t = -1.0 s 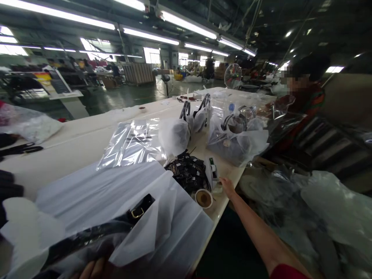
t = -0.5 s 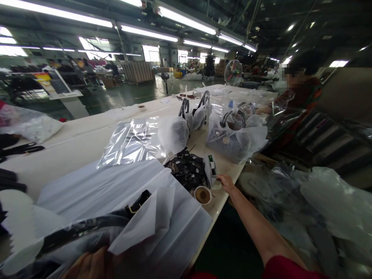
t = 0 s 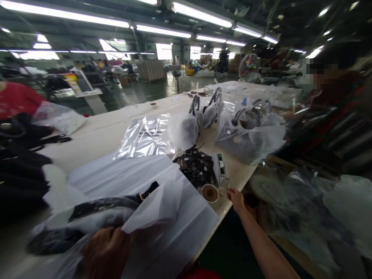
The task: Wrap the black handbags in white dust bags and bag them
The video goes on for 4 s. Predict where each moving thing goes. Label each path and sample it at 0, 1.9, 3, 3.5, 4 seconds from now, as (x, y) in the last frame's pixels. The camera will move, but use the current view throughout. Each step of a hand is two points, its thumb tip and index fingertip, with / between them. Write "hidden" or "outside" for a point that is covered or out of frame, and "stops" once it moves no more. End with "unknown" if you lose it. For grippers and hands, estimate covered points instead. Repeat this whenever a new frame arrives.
black handbag: (96, 225) (113, 221) hidden hidden hidden
white dust bag: (145, 217) (138, 222) hidden hidden hidden
piece of clear tape: hidden hidden (223, 176) (224, 182) (225, 189)
left hand: (130, 230)/(124, 235) (113, 254)/(119, 231) unknown

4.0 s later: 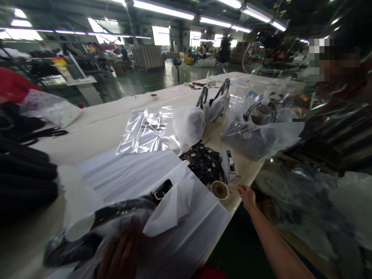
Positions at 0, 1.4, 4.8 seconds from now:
black handbag: hidden (124, 220) (101, 196)
white dust bag: hidden (145, 228) (107, 210)
right hand: (239, 187)/(239, 190) (133, 227)/(137, 229) (199, 191)/(193, 187)

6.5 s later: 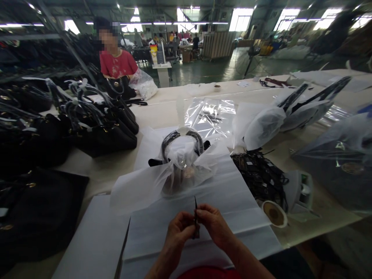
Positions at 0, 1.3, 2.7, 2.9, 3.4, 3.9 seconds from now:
white dust bag: (176, 174) (176, 174) (174, 175) (174, 175) (172, 166) (172, 166)
dark hang tag with string: (196, 223) (196, 218) (185, 186) (183, 188) (181, 178) (191, 192)
left hand: (196, 224)/(193, 220) (164, 182)/(163, 169) (167, 167)/(167, 171) (163, 171)/(164, 174) (166, 182)/(165, 186) (169, 184)/(165, 190)
right hand: (197, 212)/(197, 214) (195, 201)/(196, 209) (174, 168)/(173, 169) (176, 175)/(176, 173) (180, 180)/(181, 180) (183, 182)/(185, 175)

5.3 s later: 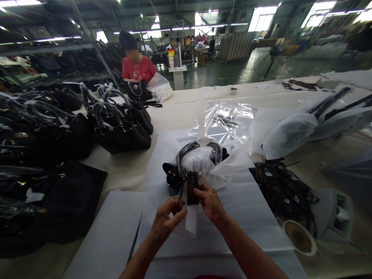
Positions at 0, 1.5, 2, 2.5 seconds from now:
dark hang tag with string: (192, 188) hidden (163, 216) (201, 226)

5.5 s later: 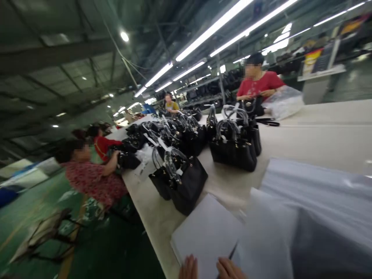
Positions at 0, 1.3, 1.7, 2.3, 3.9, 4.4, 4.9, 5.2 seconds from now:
white cardboard sheet: (206, 236) (190, 228) hidden hidden hidden hidden hidden outside
right hand: (227, 278)/(219, 277) (201, 243)/(202, 248) outside unknown

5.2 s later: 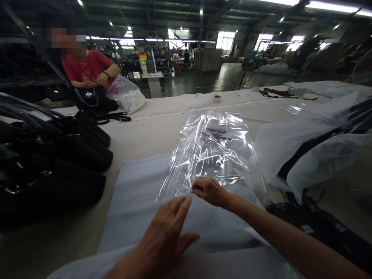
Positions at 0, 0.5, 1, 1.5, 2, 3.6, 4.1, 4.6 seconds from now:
clear plastic bag: (203, 157) (202, 158) (206, 159) (205, 166) (206, 164) (188, 188) (186, 211) (185, 221)
left hand: (192, 232)/(192, 201) (172, 190)/(175, 196) (180, 190)/(174, 195) (172, 194)/(170, 202) (156, 190)/(160, 192) (125, 230)/(127, 235) (127, 258)/(126, 267) outside/(109, 255)
right hand: (193, 191)/(193, 192) (202, 197)/(199, 199) (206, 193)/(210, 194) (205, 196)/(207, 202) (209, 197)/(211, 203) unknown

